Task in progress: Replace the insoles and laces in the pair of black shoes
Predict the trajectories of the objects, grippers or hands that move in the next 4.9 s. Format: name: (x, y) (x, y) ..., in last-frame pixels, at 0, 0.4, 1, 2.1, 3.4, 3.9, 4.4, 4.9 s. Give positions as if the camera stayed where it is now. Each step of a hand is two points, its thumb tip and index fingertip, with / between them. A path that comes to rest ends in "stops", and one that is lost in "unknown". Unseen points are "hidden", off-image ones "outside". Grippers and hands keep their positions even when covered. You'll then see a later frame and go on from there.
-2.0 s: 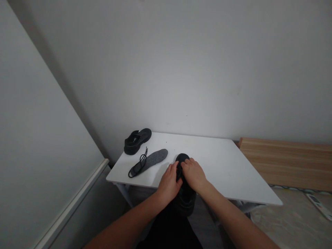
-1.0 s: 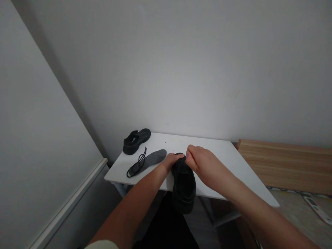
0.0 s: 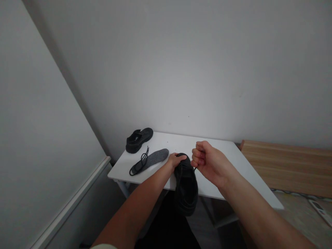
black shoelace: (193, 169) (192, 171) (185, 173) (197, 160) (189, 167) stops
right hand: (195, 144)/(204, 152) (193, 160)/(202, 161) (192, 175)/(191, 174) (202, 140)/(199, 138) (190, 162)/(186, 161) (207, 165)/(205, 169) (197, 171)/(194, 166) (198, 161)/(198, 165)

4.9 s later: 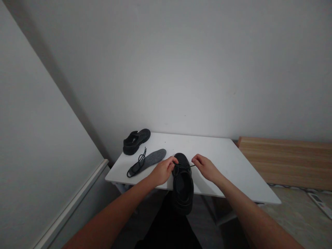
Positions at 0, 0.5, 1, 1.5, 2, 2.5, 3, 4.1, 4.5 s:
left hand: (173, 166)/(177, 165) (172, 165)/(174, 164) (184, 166)/(182, 169) (185, 169)/(180, 170) (183, 168)/(183, 168) (179, 164)/(179, 167) (177, 165)/(177, 168) (179, 166)/(177, 171) (179, 166)/(177, 173)
right hand: (193, 160)/(193, 164) (193, 176)/(195, 180) (187, 164)/(185, 164) (185, 167)/(183, 167) (187, 167)/(185, 168) (188, 167)/(188, 168) (190, 168)/(191, 169) (190, 166)/(189, 168) (191, 165)/(191, 167)

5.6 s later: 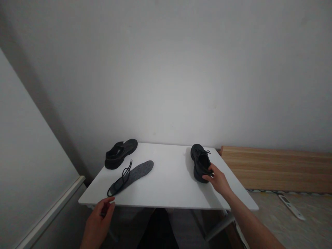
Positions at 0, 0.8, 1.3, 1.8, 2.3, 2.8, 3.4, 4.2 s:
black shoe: (120, 154) (120, 154) (120, 154) (120, 154) (121, 151) (159, 181) (165, 188) (166, 189)
gray insole: (132, 176) (133, 174) (144, 176) (158, 178) (171, 183) (194, 189) (192, 191) (166, 191)
black shoelace: (123, 178) (126, 174) (132, 179) (126, 182) stops
left hand: (115, 203)/(113, 200) (121, 188)/(116, 181) (134, 192)/(131, 189) (113, 182)/(110, 186) (114, 160)/(116, 156) (167, 201)/(162, 198) (164, 180)/(164, 172) (168, 171)/(164, 173)
right hand: (204, 175)/(209, 173) (210, 176)/(213, 171) (150, 201)/(148, 193) (151, 205)/(151, 186) (170, 198)/(172, 196) (193, 208)/(196, 203) (195, 212)/(195, 207) (181, 201)/(183, 204)

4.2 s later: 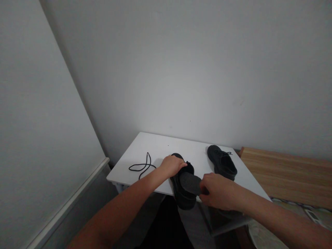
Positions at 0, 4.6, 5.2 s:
left hand: (187, 164)/(182, 166) (181, 163)/(176, 170) (181, 164)/(175, 170)
right hand: (204, 194)/(205, 197) (180, 187)/(180, 186) (186, 188)/(181, 185)

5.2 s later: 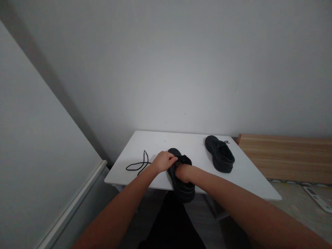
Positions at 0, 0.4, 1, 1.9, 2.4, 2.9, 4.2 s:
black shoelace: (142, 165) (142, 165) (142, 165) (142, 165) (145, 168) (144, 179) (181, 151)
left hand: (177, 158)/(173, 165) (180, 161)/(177, 164) (175, 179)/(180, 173) (149, 168)/(150, 159) (148, 155)/(142, 156) (148, 162)/(150, 159) (165, 160)/(161, 157)

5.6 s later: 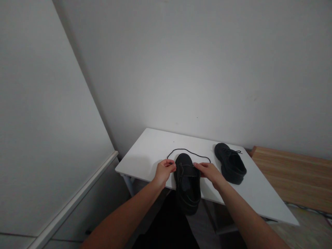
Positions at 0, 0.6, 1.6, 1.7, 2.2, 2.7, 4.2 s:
black shoelace: (188, 151) (184, 149) (184, 152) (188, 151) (200, 163) (203, 166) (226, 155)
left hand: (177, 165)/(174, 163) (181, 165)/(179, 163) (178, 157)/(180, 153) (180, 156)/(183, 151) (190, 155)/(192, 150) (187, 161)/(197, 161) (193, 161)/(189, 160)
right hand: (195, 164)/(194, 169) (195, 163)/(192, 164) (190, 160)/(186, 160) (194, 158)/(191, 157) (214, 162)/(214, 160) (230, 169)/(226, 164) (278, 133)/(282, 130)

